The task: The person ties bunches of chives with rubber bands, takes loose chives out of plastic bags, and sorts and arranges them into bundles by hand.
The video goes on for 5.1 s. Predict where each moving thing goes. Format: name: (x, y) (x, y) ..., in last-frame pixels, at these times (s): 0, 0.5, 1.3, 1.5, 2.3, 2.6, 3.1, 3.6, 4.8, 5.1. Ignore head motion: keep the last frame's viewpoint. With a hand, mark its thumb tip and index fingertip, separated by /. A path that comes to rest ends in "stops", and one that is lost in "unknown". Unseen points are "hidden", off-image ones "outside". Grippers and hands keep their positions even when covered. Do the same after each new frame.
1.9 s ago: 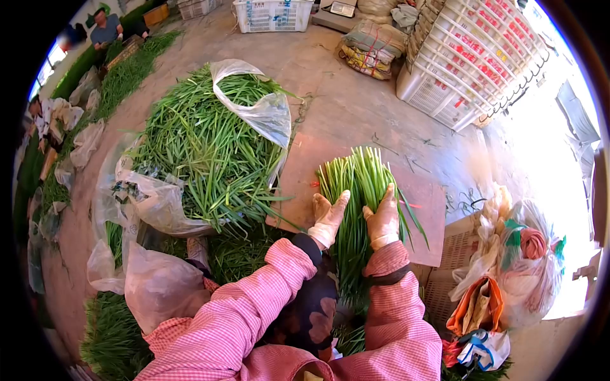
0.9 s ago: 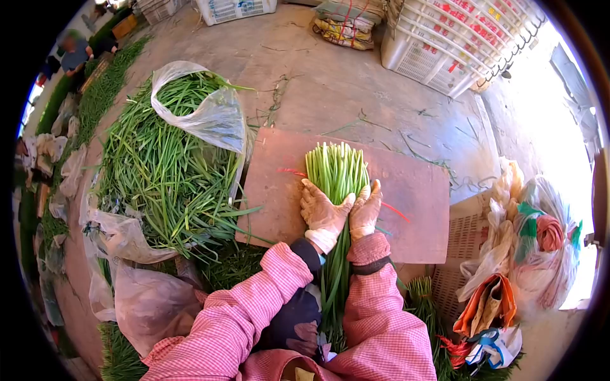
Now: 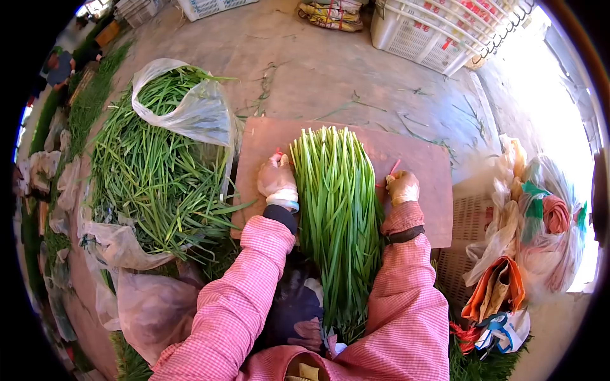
bunch of green chives: (337, 210) (337, 210) (337, 210) (337, 210) (337, 210) (337, 210) (337, 210) (337, 210) (340, 219) (401, 249)
red tie band: (394, 169) (379, 155) (307, 190) (304, 181) (318, 183) (343, 189) (316, 196) (357, 185) (340, 194) (367, 197)
left hand: (285, 156)/(274, 157) (280, 190)/(283, 183) (299, 185)/(300, 180) (297, 187)/(299, 186) (298, 190)/(305, 185) (307, 191)/(310, 187) (356, 200)/(356, 196) (344, 196)/(344, 192) (326, 195)/(313, 177) (330, 215)/(378, 208)
right hand: (387, 176)/(391, 179) (387, 162)/(384, 163) (313, 194)/(308, 192) (305, 189)/(306, 185) (307, 188)/(308, 186) (353, 188)/(378, 154) (335, 219)/(356, 188) (345, 165)/(347, 167) (351, 185)/(344, 185) (361, 181)/(359, 188)

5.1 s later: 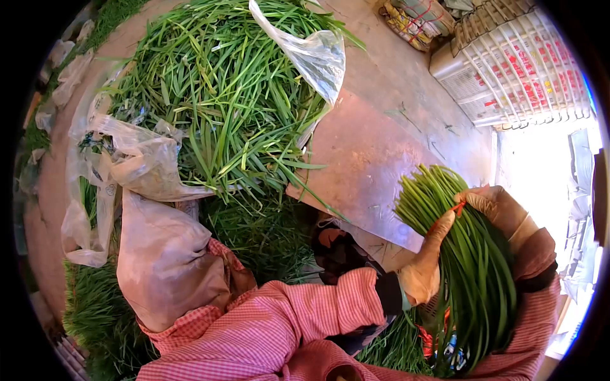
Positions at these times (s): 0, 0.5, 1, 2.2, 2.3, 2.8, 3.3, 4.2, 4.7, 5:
bunch of green chives: (467, 248) (451, 238) (408, 183) (396, 196) (399, 194) (409, 188) (424, 175) (342, 267) (135, 294) (165, 347)
red tie band: (458, 207) (412, 209) (389, 174) (385, 204) (379, 194) (368, 168) (375, 201) (341, 146) (85, 265) (127, 345)
left hand: (445, 211)/(466, 217) (431, 216)/(459, 226) (386, 252)/(388, 223) (364, 193)/(367, 175) (362, 191)/(366, 177) (366, 204)/(362, 172) (388, 231)/(393, 186) (231, 247)/(290, 190) (114, 322)/(115, 276) outside/(146, 333)
right hand: (463, 195)/(452, 198) (416, 193)/(422, 196) (394, 166)/(389, 154) (404, 212)/(383, 223) (414, 195)/(394, 208) (385, 120)/(385, 121) (398, 206)/(399, 186) (412, 170)/(445, 146) (319, 306)/(314, 280) unknown

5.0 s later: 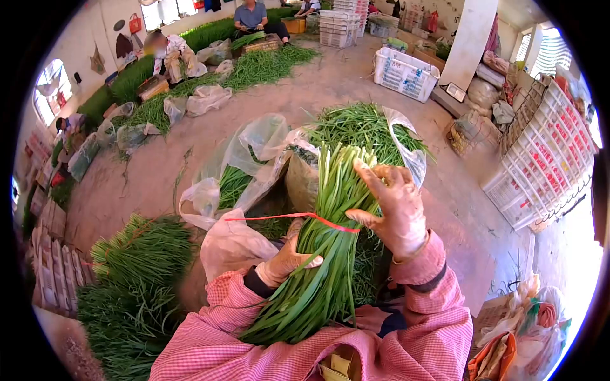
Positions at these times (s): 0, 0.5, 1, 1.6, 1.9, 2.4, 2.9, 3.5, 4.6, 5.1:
bunch of green chives: (324, 248) (331, 260) (312, 259) (314, 266) (317, 266) (316, 272) (313, 271) (312, 269) (335, 232) (326, 268)
red tie band: (322, 220) (330, 234) (307, 229) (309, 242) (315, 246) (316, 247) (307, 243) (311, 247) (337, 198) (333, 257)
left hand: (323, 260)/(326, 229) (305, 277)/(335, 252) (294, 270)/(323, 236) (291, 289)/(311, 249) (305, 295)/(308, 245) (306, 295)/(309, 247) (305, 291)/(306, 244) (302, 294)/(301, 245) (328, 275)/(313, 203) (321, 270)/(337, 244)
right hand: (361, 209)/(367, 163) (412, 150)/(408, 143) (364, 237)/(359, 212) (452, 165)/(451, 157) (351, 234)/(364, 233) (415, 174)/(416, 177) (327, 263)/(324, 245) (358, 218)/(372, 196) (353, 219)/(346, 197) (401, 220)/(411, 179)

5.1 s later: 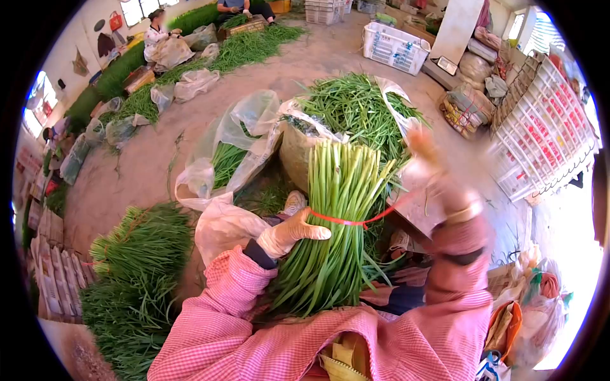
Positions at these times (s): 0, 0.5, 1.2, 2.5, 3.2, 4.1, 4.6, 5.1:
bunch of green chives: (332, 233) (340, 241) (327, 232) (482, 243) (438, 330) (447, 324) stops
red tie band: (338, 221) (346, 230) (332, 224) (541, 150) hidden hidden hidden hidden
red tie band: hidden hidden hidden hidden hidden hidden (463, 349) (428, 248)
left hand: (327, 234)/(341, 208) (351, 250)/(352, 210) (331, 238)/(334, 198) (435, 282)/(446, 239) (372, 285)/(377, 257) (345, 286)/(361, 262) (353, 266)/(363, 246) (316, 266)/(316, 248)
right hand: (407, 176)/(412, 137) (415, 146)/(394, 115) (472, 83)/(463, 81) (503, 260)/(513, 211) (440, 329)/(455, 316) (469, 343)/(470, 341) (485, 331)/(486, 330) (444, 237)/(443, 237)

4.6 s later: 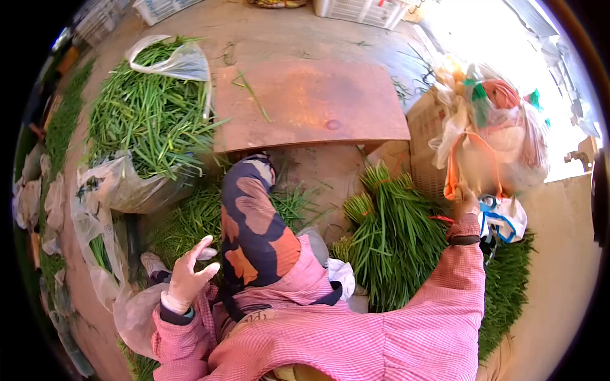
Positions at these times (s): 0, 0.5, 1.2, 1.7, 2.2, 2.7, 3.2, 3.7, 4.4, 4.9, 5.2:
red tie band: (442, 219) (306, 147) (324, 151) (262, 235) (270, 61) (237, 120) stops
clear plastic bag with some chives: (100, 252) (100, 252) (100, 252) (100, 252) (100, 252) (100, 252) (97, 248) (89, 261) (86, 282) (89, 283) (92, 283)
left hand: (215, 270)/(208, 239) (196, 290)/(185, 271) (219, 302)/(213, 290) (221, 310)/(217, 309) (220, 302)/(211, 291) (143, 303)/(124, 301) (116, 277)/(94, 283) (96, 315)/(93, 314) (95, 327)/(93, 326) stops
right hand: (455, 188)/(455, 184) (317, 121)/(317, 122) (335, 143)/(336, 139) (305, 127)/(304, 127) (310, 53)/(310, 50) (251, 90)/(249, 74) (86, 237)/(81, 240) (87, 269)/(86, 268) (111, 271)/(107, 274) (131, 282)/(119, 283) (132, 272)/(127, 280)

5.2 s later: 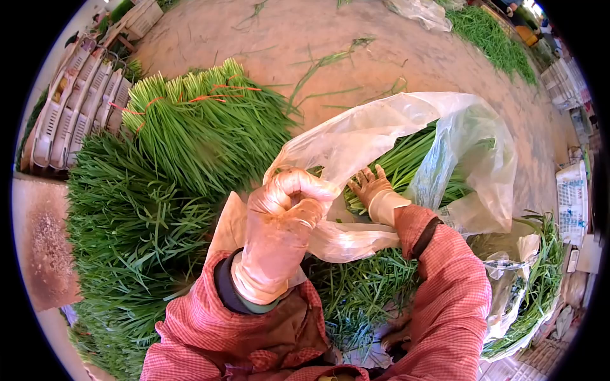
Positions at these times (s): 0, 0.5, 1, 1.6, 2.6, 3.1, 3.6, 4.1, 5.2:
clear plastic bag with some chives: (396, 170) (403, 166) (423, 168) stops
handful of loose chives: (386, 171) (394, 174) (464, 173) (435, 188) outside outside outside outside outside
left hand: (327, 207)/(332, 195) (321, 197)/(330, 187) (442, 232)/(456, 179) (424, 184)/(431, 167) outside/(453, 378) outside outside unknown
right hand: (366, 209)/(350, 181) (389, 188)/(386, 161) (449, 177)/(460, 149) (430, 195)/(439, 171) unknown

